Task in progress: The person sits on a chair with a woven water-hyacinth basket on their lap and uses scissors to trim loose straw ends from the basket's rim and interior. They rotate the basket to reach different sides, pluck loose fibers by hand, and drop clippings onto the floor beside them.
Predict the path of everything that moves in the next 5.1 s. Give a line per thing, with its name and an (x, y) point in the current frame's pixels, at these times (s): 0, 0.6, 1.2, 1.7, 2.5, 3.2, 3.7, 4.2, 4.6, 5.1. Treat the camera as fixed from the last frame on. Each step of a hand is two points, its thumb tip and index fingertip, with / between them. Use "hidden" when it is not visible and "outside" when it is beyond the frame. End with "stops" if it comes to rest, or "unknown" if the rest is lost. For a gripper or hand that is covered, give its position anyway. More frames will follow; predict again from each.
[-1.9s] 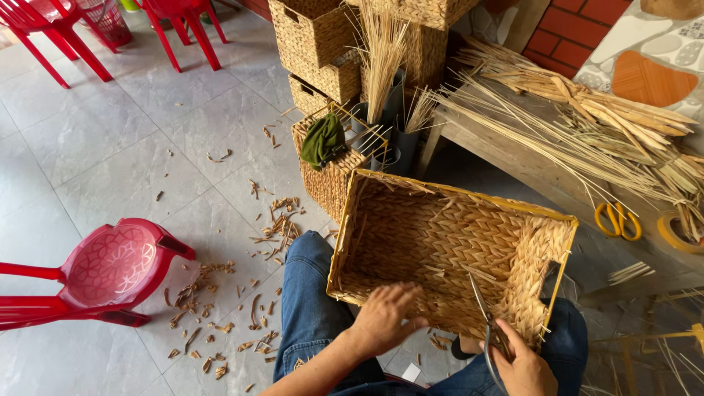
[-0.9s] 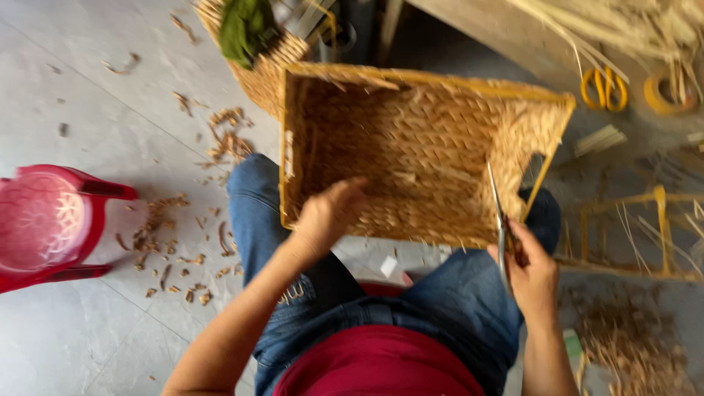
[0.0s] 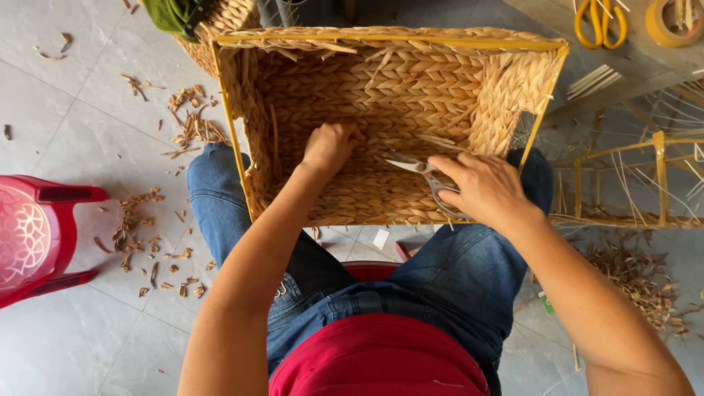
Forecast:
woven basket with yellow wire rim: (383, 126) (385, 123) (389, 123) (401, 130) (401, 130) (382, 121) (377, 116) (376, 120) (368, 125) (368, 121)
gray metal scissors: (427, 171) (404, 157) (399, 158) (398, 151) (405, 149) (441, 103) (425, 70) (424, 81) (454, 126) (463, 101)
left hand: (361, 137)/(359, 135) (354, 140)/(358, 137) (353, 134)/(356, 129) (312, 157)/(312, 150) (184, 197)/(168, 180) (361, 68)/(354, 64) (375, 45)/(382, 45) (366, 64)/(372, 65) (411, 55)/(411, 44) (432, 30)/(438, 26)
right hand: (442, 196)/(436, 160) (415, 177)/(400, 147) (413, 179)/(398, 150) (415, 170)/(405, 136) (409, 172)/(409, 137) (438, 125)/(448, 100) (419, 92)/(432, 64) (420, 106)/(432, 75) (461, 131)/(443, 133) (476, 95)/(457, 107)

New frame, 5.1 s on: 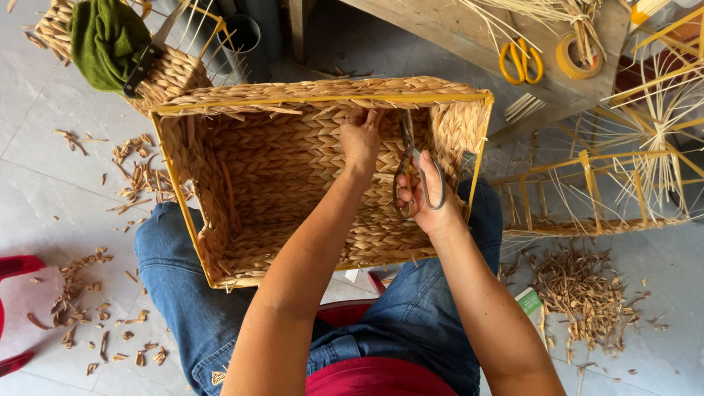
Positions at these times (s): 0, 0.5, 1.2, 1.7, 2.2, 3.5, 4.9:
woven basket with yellow wire rim: (324, 178) (326, 173) (328, 173) (329, 173) (340, 172) (359, 177) (339, 184)
gray metal scissors: (415, 157) (419, 143) (421, 144) (418, 143) (422, 148) (417, 142) (418, 156)
left hand: (377, 94)/(383, 90) (391, 98)/(395, 102) (394, 100)/(398, 104) (395, 100)/(399, 104) (388, 95)/(394, 95) (384, 87)/(384, 90) (379, 96)/(377, 96)
right hand: (427, 152)/(410, 162) (433, 142)/(417, 149) (431, 141)/(418, 148) (428, 141)/(416, 150) (424, 138)/(418, 150) (419, 135)/(415, 150) (428, 148)/(412, 156)

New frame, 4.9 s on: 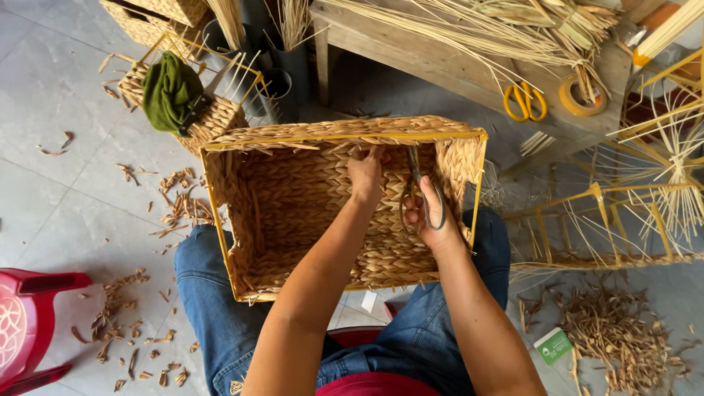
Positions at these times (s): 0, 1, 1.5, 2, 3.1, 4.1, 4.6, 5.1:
woven basket with yellow wire rim: (347, 206) (346, 209) (355, 221) (355, 221) (359, 211) (342, 203) (336, 203) (334, 204)
gray metal scissors: (418, 181) (413, 183) (443, 227) (444, 228) (434, 224) (406, 240) (406, 231) (405, 230)
left hand: (381, 130)/(380, 130) (368, 141)/(367, 142) (172, 249)/(184, 238) (295, 249)/(297, 239) (358, 236)/(366, 225) (372, 221)/(367, 203) (374, 208)/(371, 208) (381, 208)/(378, 207)
right hand: (425, 174)/(413, 182) (420, 177)/(403, 183) (451, 234)/(431, 226) (446, 237)/(432, 224) (434, 234)/(423, 220) (420, 268)/(421, 234) (416, 258)/(416, 225) (430, 245)/(416, 222)

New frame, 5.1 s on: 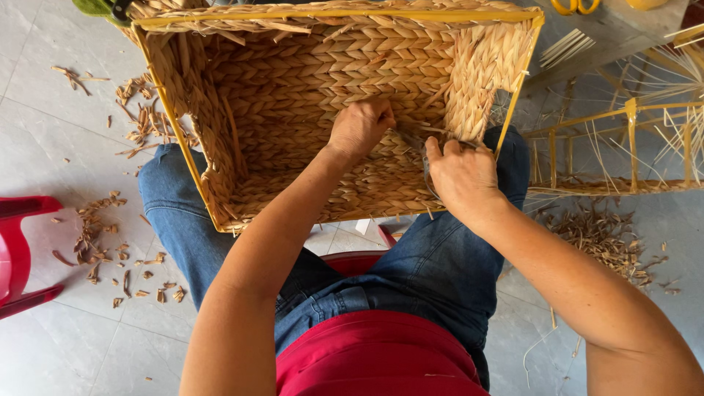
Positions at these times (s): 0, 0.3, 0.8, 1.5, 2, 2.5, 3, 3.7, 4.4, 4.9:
gray metal scissors: (421, 147) (419, 157) (412, 153) (400, 150) (397, 152) (435, 142) (473, 160) (420, 151) (417, 143) (418, 141)
left hand: (394, 120)/(389, 118) (364, 90)/(362, 95) (363, 136)/(365, 123) (362, 131)/(361, 129) (355, 138)/(357, 130) (354, 169)/(355, 168) (396, 132)/(414, 112) (375, 120)/(375, 113) (376, 116)/(377, 109) (377, 115)/(376, 108)
right hand: (451, 166)/(435, 138) (436, 186)/(432, 149) (430, 181)/(424, 143) (418, 173)/(408, 139) (413, 175)/(407, 140) (438, 179)/(448, 135) (457, 195)/(481, 156) (427, 184)/(438, 142) (427, 174)/(431, 135) (427, 169)/(433, 132)

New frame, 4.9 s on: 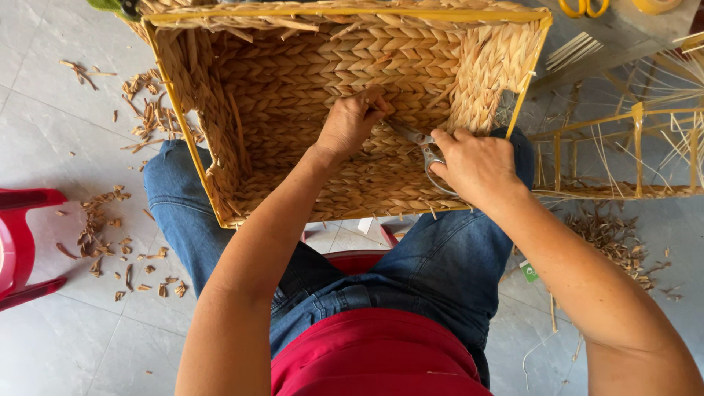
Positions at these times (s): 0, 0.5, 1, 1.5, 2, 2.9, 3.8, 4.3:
woven basket with yellow wire rim: (345, 112) (345, 111) (346, 110) (354, 116) (354, 116) (371, 102) stops
gray metal scissors: (425, 141) (423, 139) (421, 138) (419, 151) (382, 164) (309, 114) (301, 118) (309, 116)
left hand: (384, 114)/(383, 107) (379, 106)/(380, 104) (375, 104)/(373, 102) (381, 134)/(380, 132) (127, 213)/(88, 174) (258, 101)/(261, 106) (260, 111)/(254, 90) (259, 102)/(255, 90)
right hand: (433, 169)/(439, 132) (434, 166)/(438, 133) (430, 164)/(437, 131) (433, 177)/(438, 138) (396, 196)/(391, 155) (337, 135)/(319, 105) (328, 134)/(299, 105) (332, 135)/(309, 103)

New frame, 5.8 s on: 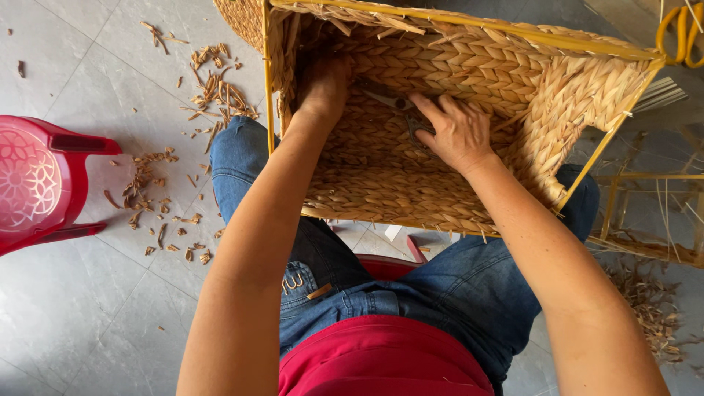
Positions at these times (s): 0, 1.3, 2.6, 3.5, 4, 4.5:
woven basket with yellow wire rim: (442, 119) (427, 119) (442, 115) (447, 115) stops
gray metal scissors: (401, 106) (375, 94) (381, 94) (384, 110) (378, 149) (368, 144)
left hand: (349, 53)/(350, 52) (246, 26)/(298, 28) (332, 79)/(333, 66) (335, 75)/(339, 64) (333, 134)/(333, 130) (333, 126)/(335, 123)
right hand: (421, 136)/(416, 96) (376, 116)/(377, 96) (400, 121)/(387, 85) (398, 130)/(383, 95) (402, 167)/(382, 137) (382, 162)/(360, 136)

